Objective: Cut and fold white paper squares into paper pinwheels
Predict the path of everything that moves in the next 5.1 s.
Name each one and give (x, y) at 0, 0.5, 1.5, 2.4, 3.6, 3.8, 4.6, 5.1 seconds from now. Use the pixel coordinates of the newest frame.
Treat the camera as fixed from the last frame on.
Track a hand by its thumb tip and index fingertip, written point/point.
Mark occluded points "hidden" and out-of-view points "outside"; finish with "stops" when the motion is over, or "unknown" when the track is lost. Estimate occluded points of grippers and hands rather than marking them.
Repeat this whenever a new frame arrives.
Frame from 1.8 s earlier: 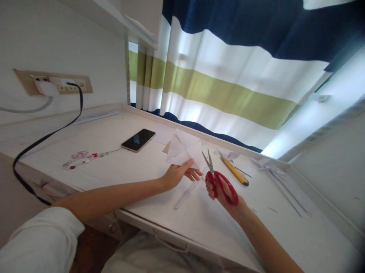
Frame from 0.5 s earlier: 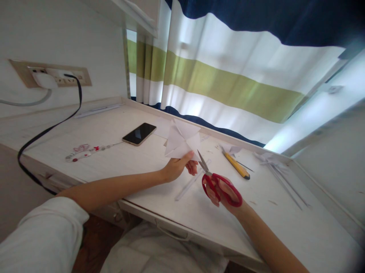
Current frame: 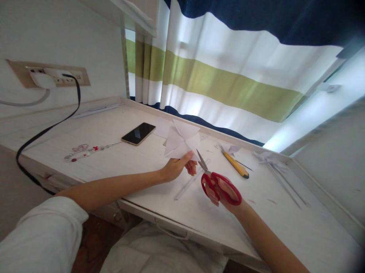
right hand: (217, 180)/(208, 186) (218, 180)/(209, 185) (215, 179)/(209, 187) (215, 178)/(211, 189) (215, 179)/(207, 185) (214, 179)/(212, 193) (213, 180)/(208, 190) (213, 180)/(208, 189)

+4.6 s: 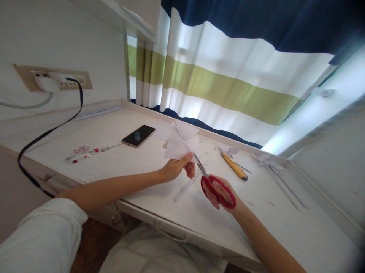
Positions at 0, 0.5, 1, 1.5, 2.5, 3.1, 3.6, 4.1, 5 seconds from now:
creased white paper square: (182, 141) (182, 141) (183, 142) (185, 144) (186, 144) (187, 145) (187, 146) (187, 147) (187, 149)
left hand: (195, 154)/(194, 168) (192, 153)/(194, 167) (194, 154)/(194, 168) (195, 157)/(193, 173) (195, 158)/(193, 173) (197, 162)/(193, 180) (197, 161)/(193, 179) (197, 161)/(193, 179) (198, 163)/(190, 182)

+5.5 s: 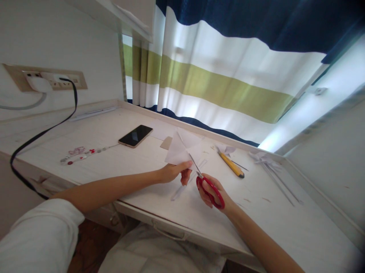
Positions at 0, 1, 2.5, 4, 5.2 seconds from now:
red-handled scissors: (204, 181) (204, 181) (204, 182) (205, 181) (223, 172)
right hand: (201, 181)/(201, 189) (203, 181)/(200, 189) (203, 182)/(200, 190) (201, 182)/(202, 189) (221, 172)/(225, 173)

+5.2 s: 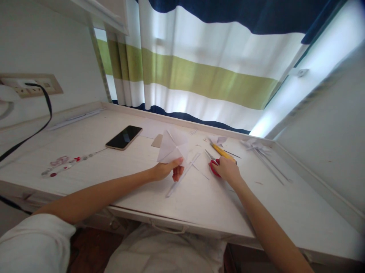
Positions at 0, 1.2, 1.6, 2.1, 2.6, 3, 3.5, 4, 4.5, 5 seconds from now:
creased white paper square: (173, 148) (170, 142) (164, 150) (163, 157) stops
rolled white paper stick: (183, 175) (183, 175) (183, 175) (184, 175) (191, 174) stops
left hand: (185, 158)/(181, 175) (179, 149)/(178, 165) (179, 145)/(178, 164) (189, 178)/(178, 180) (190, 179)/(182, 183) stops
right hand: (214, 164)/(218, 164) (216, 162)/(219, 161) (195, 170)/(197, 167) (206, 162)/(207, 160) (212, 150)/(207, 151) (213, 151)/(209, 152) stops

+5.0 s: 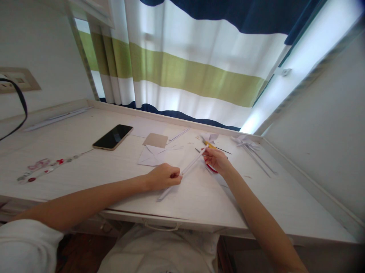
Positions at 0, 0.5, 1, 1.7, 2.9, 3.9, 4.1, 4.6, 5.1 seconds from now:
creased white paper square: (153, 155) (153, 155) (153, 155) (153, 155) (151, 156) (166, 173) (171, 172) (174, 163) (173, 165)
rolled white paper stick: (183, 174) (183, 174) (183, 174) (179, 180) (188, 163) (192, 154) stops
left hand: (180, 178)/(172, 181) (180, 179)/(172, 182) (180, 178)/(171, 183) (183, 175)/(171, 181) (156, 152)/(153, 148) (173, 168)/(172, 159) (176, 169)/(177, 162) (170, 178)/(175, 176) (171, 179)/(174, 178)
right hand: (206, 148)/(202, 149) (205, 149)/(202, 149) (205, 148)/(201, 148) (201, 153)/(198, 154) (182, 173)/(179, 170) (181, 183)/(176, 182) (182, 183)/(177, 181) (188, 176)/(181, 176) (186, 171)/(182, 171)

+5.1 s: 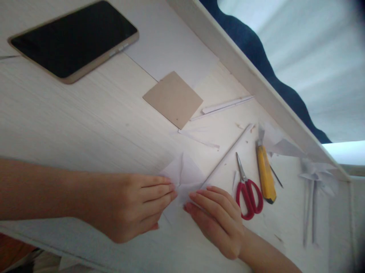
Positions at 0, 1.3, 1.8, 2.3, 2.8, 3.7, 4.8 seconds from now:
left hand: (160, 222)/(168, 213) (162, 218)/(171, 211) (160, 219)/(169, 213) (160, 221)/(176, 210) (162, 224)/(173, 207) (162, 225)/(173, 207) (162, 240)/(172, 200)
right hand: (196, 217)/(188, 212) (187, 217)/(180, 206) (189, 217)/(181, 204) (190, 221)/(180, 205) (192, 225)/(179, 206) stops

